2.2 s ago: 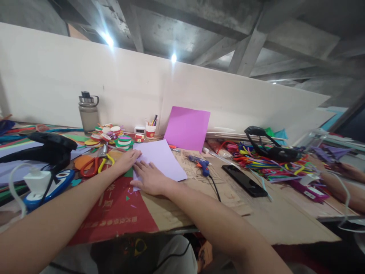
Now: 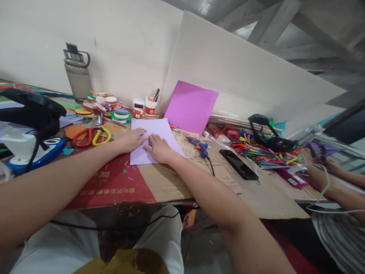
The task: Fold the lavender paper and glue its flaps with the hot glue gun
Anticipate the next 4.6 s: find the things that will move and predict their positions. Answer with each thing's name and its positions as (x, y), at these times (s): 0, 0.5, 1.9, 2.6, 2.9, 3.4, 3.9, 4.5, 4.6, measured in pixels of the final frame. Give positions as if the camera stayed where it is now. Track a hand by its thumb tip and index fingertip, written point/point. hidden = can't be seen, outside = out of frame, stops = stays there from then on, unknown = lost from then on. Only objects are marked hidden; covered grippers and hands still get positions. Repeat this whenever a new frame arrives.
blue hot glue gun: (200, 145) (200, 145) (200, 145) (200, 145) (200, 145) (198, 145) (207, 132) (187, 120) (188, 123)
left hand: (146, 137)/(146, 132) (148, 150)/(149, 138) (155, 158)/(154, 154) (151, 154)/(151, 156) (153, 151)/(150, 153) stops
right hand: (144, 146)/(148, 137) (154, 143)/(155, 135) (160, 150)/(160, 152) (167, 150)/(168, 154) (172, 140)/(171, 142) (198, 150)/(206, 148) (205, 143)/(203, 141) (186, 136)/(185, 127) (188, 136)/(186, 131)

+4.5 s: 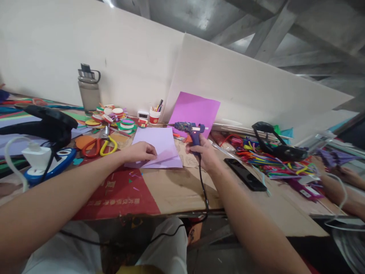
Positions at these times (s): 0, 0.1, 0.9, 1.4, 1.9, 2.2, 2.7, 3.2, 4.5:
blue hot glue gun: (190, 130) (191, 133) (173, 155) (167, 157) (171, 157) (166, 158) (176, 156) (174, 156) (183, 153)
right hand: (191, 146)/(189, 137) (192, 146)/(190, 141) (177, 163)/(172, 152) (170, 165)/(167, 154) (175, 165)/(171, 154) (170, 165)/(166, 156) (181, 163)/(178, 156) (179, 162)/(176, 156) (186, 160)/(184, 151)

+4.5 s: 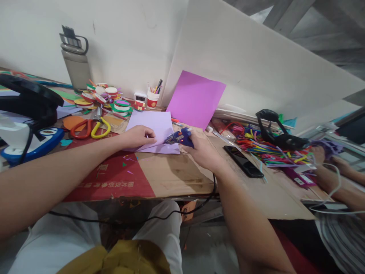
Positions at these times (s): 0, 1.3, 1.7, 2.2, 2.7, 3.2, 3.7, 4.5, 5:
right hand: (183, 145)/(182, 136) (188, 145)/(188, 137) (180, 148)/(178, 139) (186, 146)/(185, 139) (180, 147)/(178, 140) (181, 147)/(179, 138) (189, 146)/(188, 142) (187, 146)/(186, 138) (184, 150)/(183, 147)

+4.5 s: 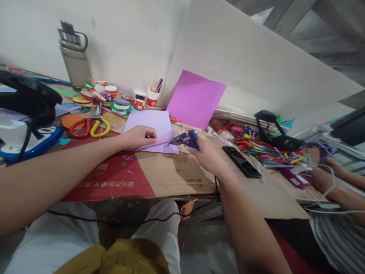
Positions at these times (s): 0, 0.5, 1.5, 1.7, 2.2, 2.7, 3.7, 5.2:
blue hot glue gun: (187, 139) (183, 142) (170, 141) (172, 143) (170, 143) (171, 142) (173, 142) (179, 140)
right hand: (187, 146)/(186, 137) (184, 150)/(183, 147) (173, 150)/(172, 146) stops

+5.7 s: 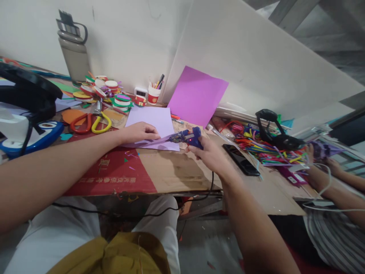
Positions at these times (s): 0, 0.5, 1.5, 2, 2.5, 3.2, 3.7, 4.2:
blue hot glue gun: (189, 137) (207, 131) (200, 140) stops
left hand: (158, 137)/(157, 141) (160, 148)/(168, 145) (155, 146)/(151, 127) (142, 151)/(146, 127) (147, 127)/(148, 123) (148, 134)/(149, 124) (153, 141)/(150, 126) (157, 142)/(152, 127)
right hand: (188, 146)/(187, 143) (203, 136)/(206, 139) (150, 136)/(153, 125) (153, 136)/(160, 127) (138, 139)/(144, 125) (146, 139)/(149, 127) (155, 137)/(160, 128) (156, 137)/(159, 128)

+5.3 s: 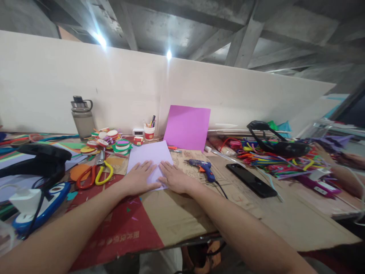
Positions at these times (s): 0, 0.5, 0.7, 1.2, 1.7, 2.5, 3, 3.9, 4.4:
left hand: (161, 184)/(156, 166) (159, 186)/(156, 167) (160, 178)/(156, 165) (162, 184)/(159, 169) (163, 188)/(160, 168) (165, 185)/(160, 168) (161, 183)/(157, 167) (158, 179)/(155, 166) (167, 192)/(166, 174)
right hand: (160, 178)/(160, 165) (164, 181)/(166, 174) (162, 170)/(162, 172) (161, 175)/(162, 180) (162, 171)/(163, 178) (161, 174)/(163, 180) (163, 173)/(165, 177) (166, 171)/(170, 175) (163, 174)/(165, 178)

